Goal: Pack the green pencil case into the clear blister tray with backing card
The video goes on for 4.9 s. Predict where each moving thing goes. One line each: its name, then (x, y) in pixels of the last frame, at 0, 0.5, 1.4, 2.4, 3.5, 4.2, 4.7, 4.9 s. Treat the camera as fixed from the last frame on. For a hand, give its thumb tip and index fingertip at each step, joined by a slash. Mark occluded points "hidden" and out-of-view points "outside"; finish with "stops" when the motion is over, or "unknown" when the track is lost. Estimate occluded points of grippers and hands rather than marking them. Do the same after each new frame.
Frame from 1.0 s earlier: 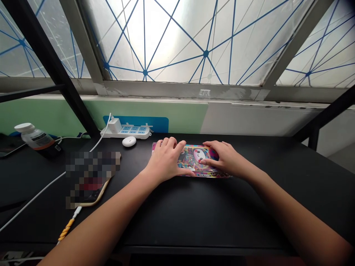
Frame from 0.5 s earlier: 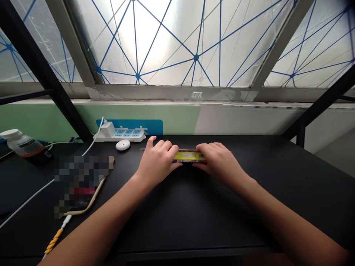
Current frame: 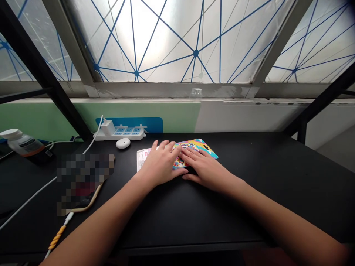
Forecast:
green cartoon pencil case: hidden hidden (168, 152) (168, 152) (170, 152) (179, 148) (175, 140) (179, 147)
colorful printed backing card: (180, 154) (192, 155) (218, 156) (245, 152) (180, 181) stops
clear plastic blister tray: (178, 154) (169, 156) (170, 155) (169, 150) (176, 149) stops
left hand: (186, 169)/(180, 150) (187, 170)/(176, 145) (180, 162)/(175, 145) (171, 152)/(167, 142) (167, 147)/(166, 148) (169, 151)/(167, 141) (168, 147)/(164, 136) (164, 159)/(171, 146)
right hand: (184, 176)/(179, 154) (204, 162)/(200, 154) (189, 179)/(184, 149) (224, 147)/(208, 135) (176, 156)/(177, 156) (186, 154)/(188, 144) (189, 147)/(190, 137) (210, 158)/(203, 142)

